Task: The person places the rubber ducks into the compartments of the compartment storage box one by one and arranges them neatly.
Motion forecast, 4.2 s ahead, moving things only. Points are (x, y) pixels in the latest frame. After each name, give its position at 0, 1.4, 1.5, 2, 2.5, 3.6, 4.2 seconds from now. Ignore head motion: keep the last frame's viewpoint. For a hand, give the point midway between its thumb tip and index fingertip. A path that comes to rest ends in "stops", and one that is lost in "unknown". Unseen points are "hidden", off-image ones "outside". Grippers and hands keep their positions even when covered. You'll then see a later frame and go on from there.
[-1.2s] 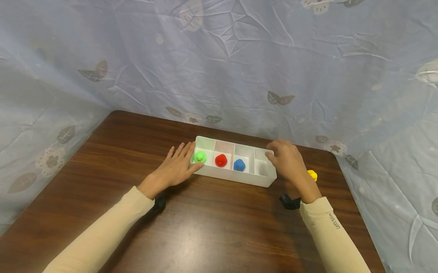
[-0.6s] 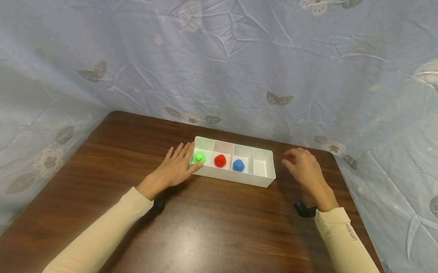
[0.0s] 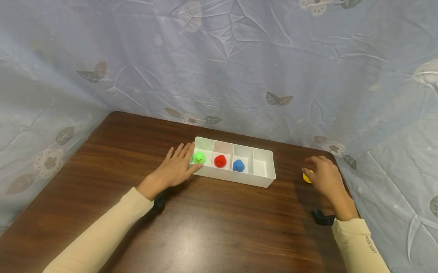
yellow rubber duck: (308, 177) (309, 176) (309, 176) (310, 176) (304, 168) (276, 156) (263, 161)
right hand: (302, 165) (309, 176) (309, 176) (309, 175) (303, 168) (275, 158) (263, 162)

